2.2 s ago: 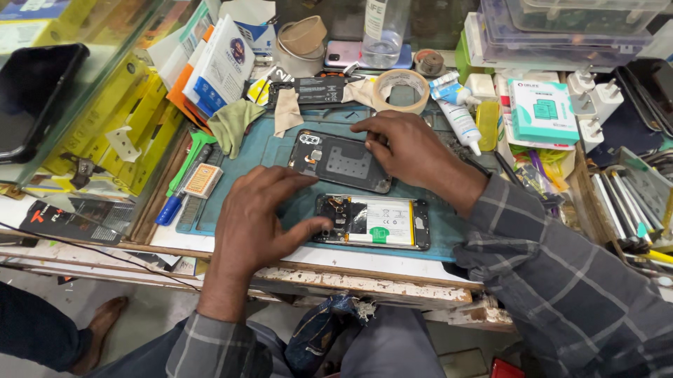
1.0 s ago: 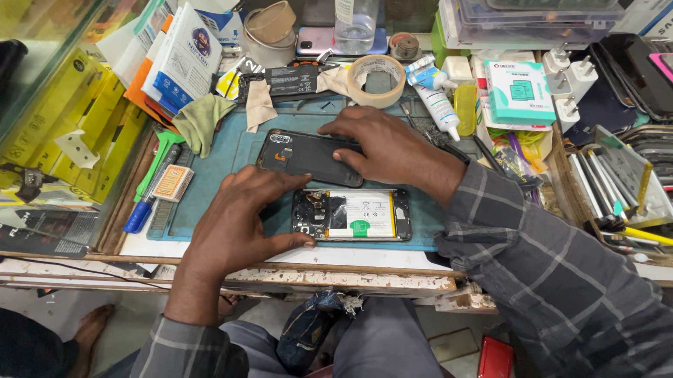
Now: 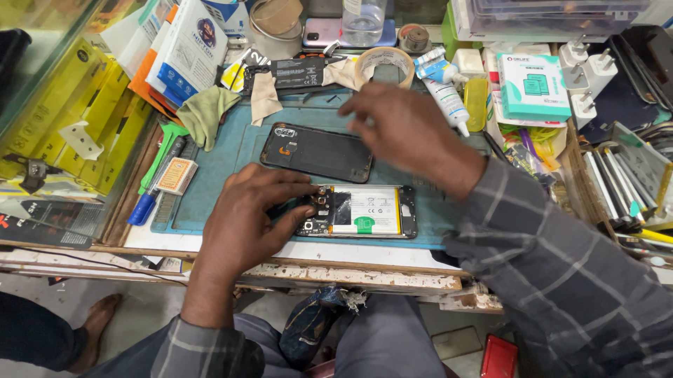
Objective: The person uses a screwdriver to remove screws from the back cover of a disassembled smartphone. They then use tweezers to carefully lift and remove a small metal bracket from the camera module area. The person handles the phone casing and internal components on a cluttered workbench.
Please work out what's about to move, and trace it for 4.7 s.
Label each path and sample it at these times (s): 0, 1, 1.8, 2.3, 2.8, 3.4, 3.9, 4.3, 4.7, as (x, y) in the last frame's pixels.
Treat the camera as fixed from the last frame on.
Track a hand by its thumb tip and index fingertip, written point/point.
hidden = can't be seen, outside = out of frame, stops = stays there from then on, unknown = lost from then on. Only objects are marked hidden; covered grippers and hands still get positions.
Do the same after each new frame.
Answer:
black smartphone in a case: (8, 55) (8, 55) outside outside outside outside outside stops
gray precision screwdriver: hidden (370, 107) (375, 111) (375, 111) (374, 110) (375, 110) (389, 69) (383, 73) (368, 71)
left hand: (311, 214)/(311, 191) (193, 171)/(184, 164) (32, 79)/outside (6, 111)/outside (1, 121)/outside (1, 94)/outside (317, 228)/(301, 182) (334, 238)/(311, 177) (333, 243)/(308, 184)
right hand: (352, 127)/(347, 117) (372, 127)/(382, 108) (371, 131)/(383, 109) (370, 134)/(384, 111) (370, 134)/(382, 109) (375, 125)/(386, 109) (379, 85)/(397, 59) (375, 84)/(382, 52) (362, 97)/(372, 50)

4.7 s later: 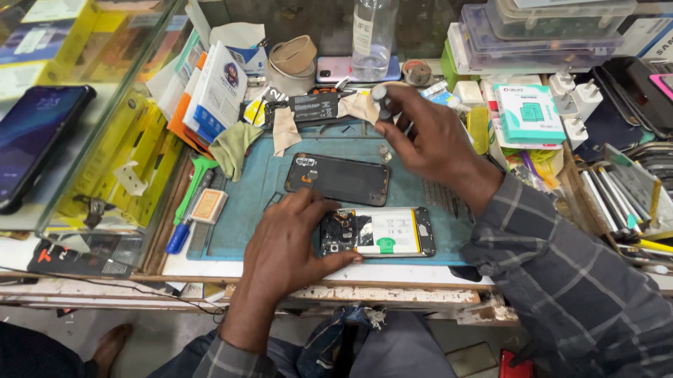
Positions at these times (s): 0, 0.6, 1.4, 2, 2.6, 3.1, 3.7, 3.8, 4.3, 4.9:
opened phone body with white battery: (376, 232) (344, 221) (339, 213) (332, 225) (336, 225) (339, 234) (341, 223) stops
gray precision screwdriver: (386, 108) (382, 113) (388, 136) (400, 153) (403, 145) (404, 137) (405, 176) (403, 178) (394, 189) (421, 156)
left hand: (358, 259)/(333, 206) (321, 251)/(303, 203) (321, 237)/(283, 181) (304, 242)/(285, 223) (313, 247)/(292, 204) (316, 265)/(294, 210) (395, 277)/(358, 193) stops
right hand: (380, 129)/(388, 90) (379, 137)/(385, 94) (383, 152)/(380, 127) (382, 167)/(390, 147) (391, 160)/(396, 140) (394, 148)/(389, 121) (401, 189)/(399, 179) (402, 188)/(395, 181) (399, 196)/(395, 183) (411, 167)/(416, 156)

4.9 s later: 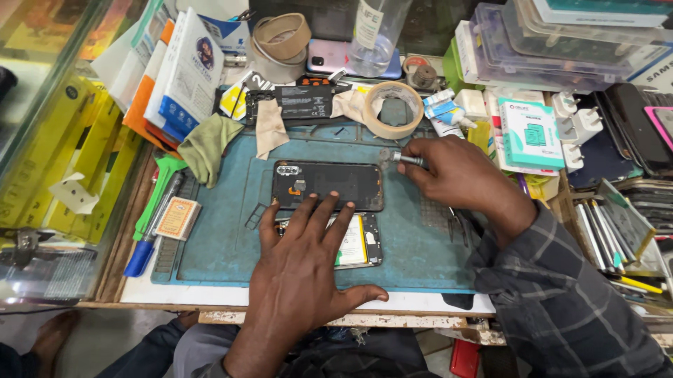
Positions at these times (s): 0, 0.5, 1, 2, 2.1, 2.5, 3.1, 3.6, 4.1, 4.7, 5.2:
gray precision screwdriver: (412, 160) (423, 156) (431, 138) (405, 144) (410, 140) (430, 150) (396, 167) (398, 165) (397, 168) (393, 170) (402, 165)
right hand: (402, 171)/(406, 158) (407, 171)/(409, 158) (398, 142)/(407, 136) (382, 157)/(394, 134) (380, 157)/(398, 140) (378, 168)/(402, 153) (370, 180)/(371, 161) (372, 178)/(374, 159) (372, 180)/(372, 161) (371, 180)/(372, 161) (382, 176)/(385, 160)

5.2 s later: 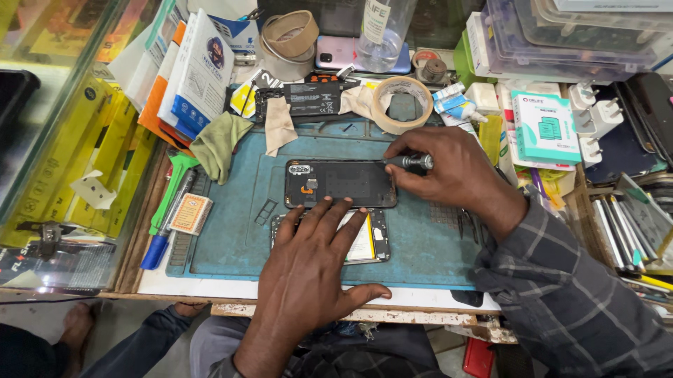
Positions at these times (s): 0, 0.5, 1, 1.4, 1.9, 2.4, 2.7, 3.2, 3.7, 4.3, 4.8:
black phone back cover: (341, 184) (341, 184) (341, 184) (341, 184) (341, 184) (344, 185) (342, 177) (355, 105) (358, 99) (332, 220) (338, 232)
opened phone body with white battery: (332, 237) (332, 237) (332, 237) (332, 237) (332, 237) (336, 239) (331, 239) (347, 199) (351, 186) (314, 172) (326, 174)
gray precision screwdriver: (407, 162) (425, 156) (427, 152) (416, 139) (410, 154) (410, 163) (411, 169) stops
left hand: (390, 297)/(356, 208) (390, 296)/(357, 210) (391, 295)/(357, 209) (390, 296)/(357, 210) (392, 297)/(357, 214) (338, 269)/(281, 199) (324, 271)/(266, 199) (330, 221)/(292, 165) (334, 207)/(311, 130) (288, 199)/(276, 129) (289, 212)/(283, 169)
right hand: (390, 173)/(393, 157) (402, 165)/(408, 154) (398, 163)/(401, 154) (391, 153)/(408, 164) (394, 168)/(421, 167) (390, 220)/(370, 165) (388, 206)/(372, 147) (396, 160)/(415, 90) (397, 157)/(422, 81) (397, 237)/(375, 190) (396, 259)/(383, 210)

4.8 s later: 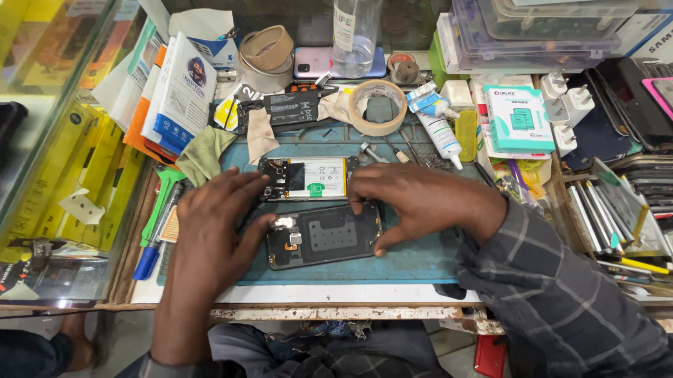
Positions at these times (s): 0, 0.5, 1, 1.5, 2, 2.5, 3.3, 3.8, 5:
black phone back cover: (324, 235) (329, 240) (329, 239) (329, 239) (329, 239) (329, 239) (333, 247) stops
thin metal pry tool: (411, 149) (411, 149) (411, 149) (434, 184) (429, 121) (405, 148) (432, 272) (429, 276) (428, 283)
left hand: (272, 220)/(264, 179) (295, 243)/(281, 205) (282, 233)/(277, 210) (247, 229)/(253, 209) (254, 237)/(259, 221) (262, 240)/(262, 220) (307, 283)/(290, 223) stops
right hand: (380, 257)/(363, 210) (421, 150)/(425, 145) (435, 155)/(440, 149) (415, 155)/(425, 151) (455, 90)/(445, 97) (393, 133)/(374, 126) (412, 254)/(408, 239) (401, 255)/(395, 237) (403, 259)/(398, 245)

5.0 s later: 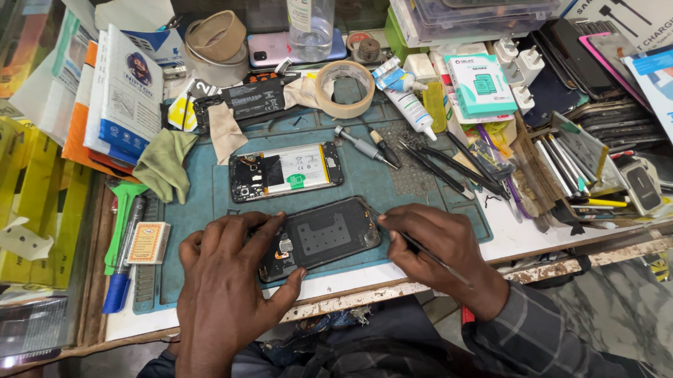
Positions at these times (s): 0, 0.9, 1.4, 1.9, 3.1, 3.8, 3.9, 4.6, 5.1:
thin metal pry tool: (426, 251) (423, 246) (429, 263) (427, 267) (440, 201) (438, 192) stops
right hand: (394, 234)/(387, 222) (394, 235)/(390, 226) (397, 239)/(393, 233) (393, 242)/(390, 237) (401, 215)/(398, 208) stops

